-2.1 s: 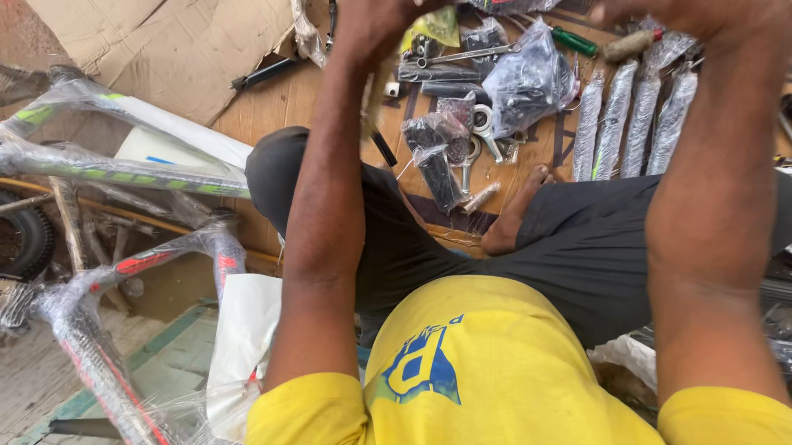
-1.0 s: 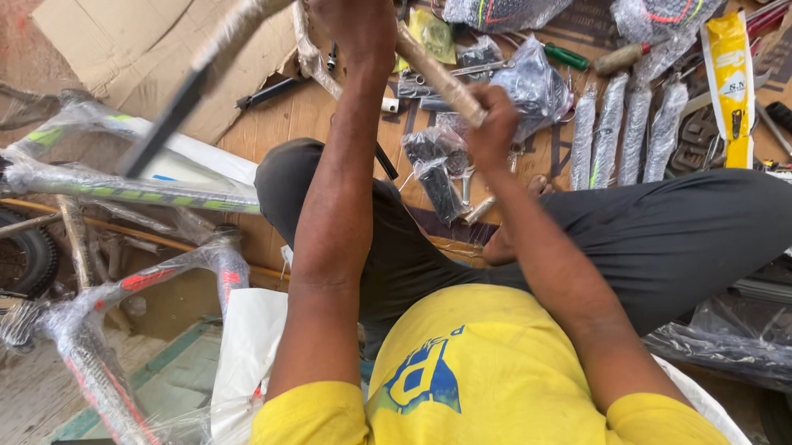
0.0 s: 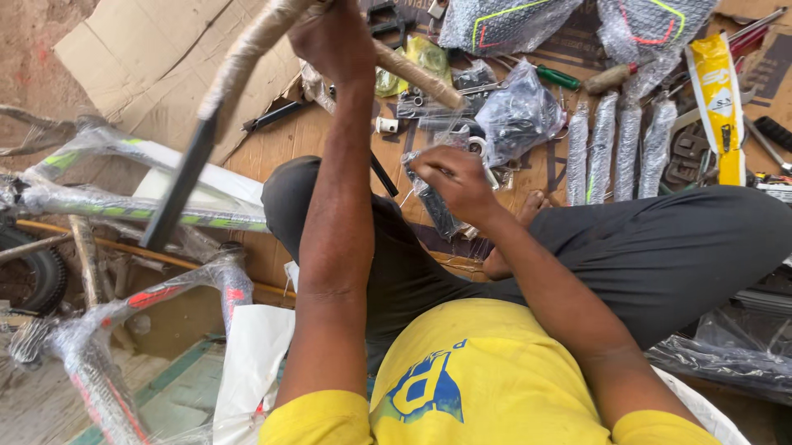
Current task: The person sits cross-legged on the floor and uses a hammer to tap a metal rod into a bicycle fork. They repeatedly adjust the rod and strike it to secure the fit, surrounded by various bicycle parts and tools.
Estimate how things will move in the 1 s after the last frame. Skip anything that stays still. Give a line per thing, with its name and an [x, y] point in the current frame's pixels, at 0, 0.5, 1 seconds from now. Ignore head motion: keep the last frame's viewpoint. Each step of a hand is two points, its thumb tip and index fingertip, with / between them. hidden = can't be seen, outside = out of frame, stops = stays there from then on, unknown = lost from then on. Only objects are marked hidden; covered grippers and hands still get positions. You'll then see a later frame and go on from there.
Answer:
clear plastic wrapping strip: [418, 151] [423, 161] [404, 123]
left hand: outside/[348, 2] outside/[340, 14] outside/[364, 26]
right hand: [430, 159]/[425, 155] [430, 168]/[425, 147] [417, 185]/[409, 156]

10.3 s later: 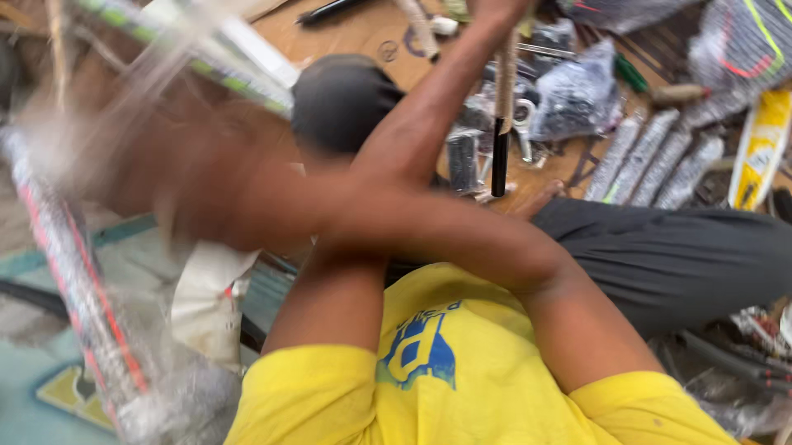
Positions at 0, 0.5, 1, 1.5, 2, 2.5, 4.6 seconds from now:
paper-wrapped black handlebar with stem: [506, 62] [526, 34] [555, 58] [596, 71] [570, 71] [528, 77] hidden
right hand: [189, 196]/[94, 180] [577, 60]/[602, 35] [635, 76]/[651, 54] [657, 61]/[645, 64] [633, 59]/[621, 79] [602, 61]/[599, 75] [582, 56]/[578, 69]

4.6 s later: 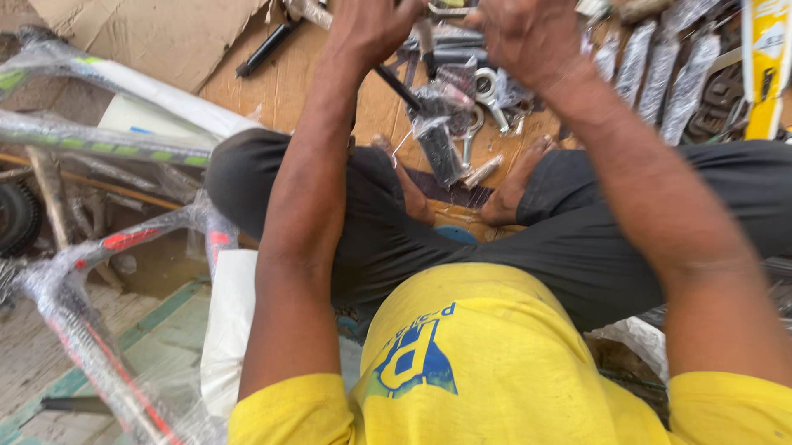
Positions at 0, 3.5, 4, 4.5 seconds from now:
paper-wrapped black handlebar with stem: hidden [416, 33] [400, 50] [398, 51]
right hand: [493, 10]/[497, 24] [463, 20]/[467, 16] [447, 5]/[461, 16] [462, 16]/[476, 7]

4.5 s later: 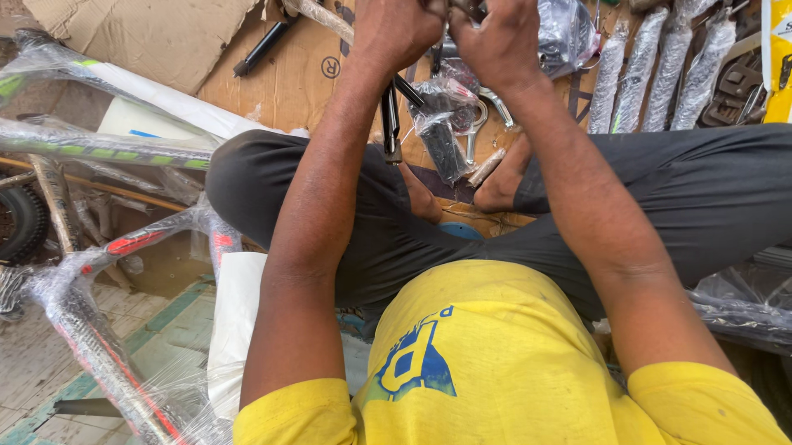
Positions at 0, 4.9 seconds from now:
paper-wrapped black handlebar with stem: [398, 49] [424, 18]
metal socket wrench: [470, 10] [486, 73]
left hand: outside/[431, 5] [448, 8]/[413, 1]
right hand: [463, 13]/[477, 3] [512, 86]/[506, 81]

